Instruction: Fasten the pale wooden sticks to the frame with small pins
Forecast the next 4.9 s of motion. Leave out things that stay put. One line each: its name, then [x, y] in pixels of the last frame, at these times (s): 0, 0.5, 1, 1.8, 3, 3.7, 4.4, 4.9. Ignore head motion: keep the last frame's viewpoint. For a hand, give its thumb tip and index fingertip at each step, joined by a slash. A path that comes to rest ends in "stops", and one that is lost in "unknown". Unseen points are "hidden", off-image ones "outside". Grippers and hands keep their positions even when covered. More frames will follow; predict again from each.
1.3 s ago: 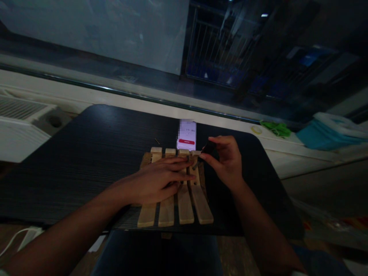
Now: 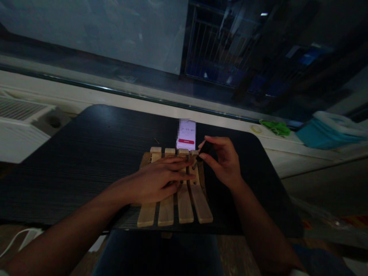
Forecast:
right hand: [200, 156]/[205, 139] [198, 158]/[201, 141] [198, 160]/[199, 145] [196, 157]/[200, 142] [202, 158]/[199, 143] [198, 156]/[204, 142] [205, 155]/[204, 137] [198, 156]/[203, 142]

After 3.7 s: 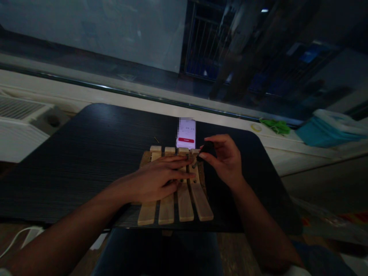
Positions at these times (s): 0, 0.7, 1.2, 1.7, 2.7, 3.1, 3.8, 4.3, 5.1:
right hand: [198, 155]/[204, 141] [205, 154]/[204, 136] [198, 154]/[203, 140] [205, 156]/[203, 137] [207, 156]/[204, 140] [203, 156]/[206, 141] [208, 156]/[206, 138] [202, 153]/[208, 141] [202, 155]/[204, 141]

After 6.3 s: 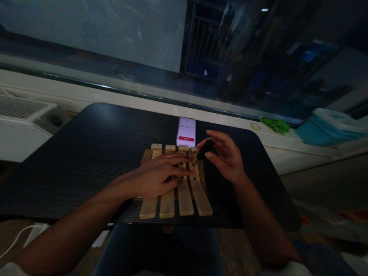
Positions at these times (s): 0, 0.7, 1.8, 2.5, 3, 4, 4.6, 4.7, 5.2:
black-handled screwdriver: [202, 152] [204, 153] [203, 153] [204, 151] [203, 152] [204, 152] [204, 151] [204, 149] [210, 146]
right hand: [202, 154]/[204, 135] [206, 152]/[203, 139] [201, 152]/[201, 137] [197, 149]/[203, 137] [204, 153]/[201, 138] [202, 153]/[198, 142] [199, 152]/[205, 141] [199, 150]/[206, 140] [209, 144]/[212, 136]

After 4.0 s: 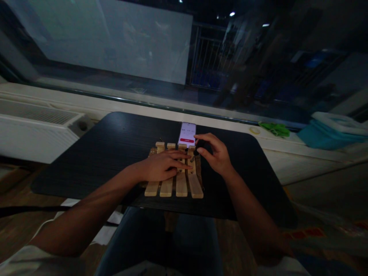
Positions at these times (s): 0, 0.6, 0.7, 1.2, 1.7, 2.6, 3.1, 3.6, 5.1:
black-handled screwdriver: [198, 148] [199, 147] [200, 146] [204, 143] [215, 139] [217, 139] [217, 139] [216, 139] [221, 136]
left hand: [176, 168]/[193, 170] [176, 169]/[192, 171] [176, 169]/[193, 171] [176, 169]/[193, 171] [175, 167]/[184, 171] [162, 140]/[159, 140] [160, 140]/[158, 140] [160, 140]/[156, 141] [166, 142]/[161, 141]
right hand: [196, 149]/[193, 139] [195, 148]/[200, 139] [195, 147]/[201, 139] [203, 141]/[206, 135] [220, 131]/[223, 128] [225, 131]/[226, 129] [226, 131]/[227, 129] [225, 131]/[226, 129] [232, 128]/[231, 126]

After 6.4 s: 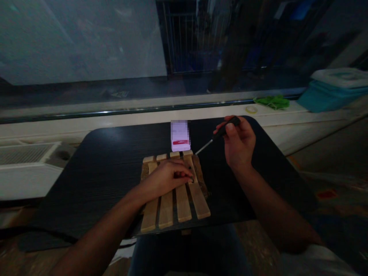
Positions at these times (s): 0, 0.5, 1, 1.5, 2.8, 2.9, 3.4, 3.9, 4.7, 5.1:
black-handled screwdriver: [219, 135] [217, 141] [203, 160] [200, 166] stops
left hand: [190, 179]/[193, 180] [191, 180]/[195, 181] [191, 180]/[194, 182] [193, 180]/[196, 182] [193, 180]/[196, 182] [193, 180]/[196, 182] [191, 181]/[195, 182] [185, 184]/[194, 185] [185, 187]/[197, 187] [186, 186]/[197, 186]
right hand: [228, 123]/[226, 120] [226, 132]/[222, 126] [201, 160]/[200, 150] [198, 172]/[195, 161] [193, 174]/[190, 163] [194, 174]/[191, 162] [196, 172]/[192, 158] [198, 167]/[191, 150] [203, 165]/[191, 149] [196, 169]/[192, 153]

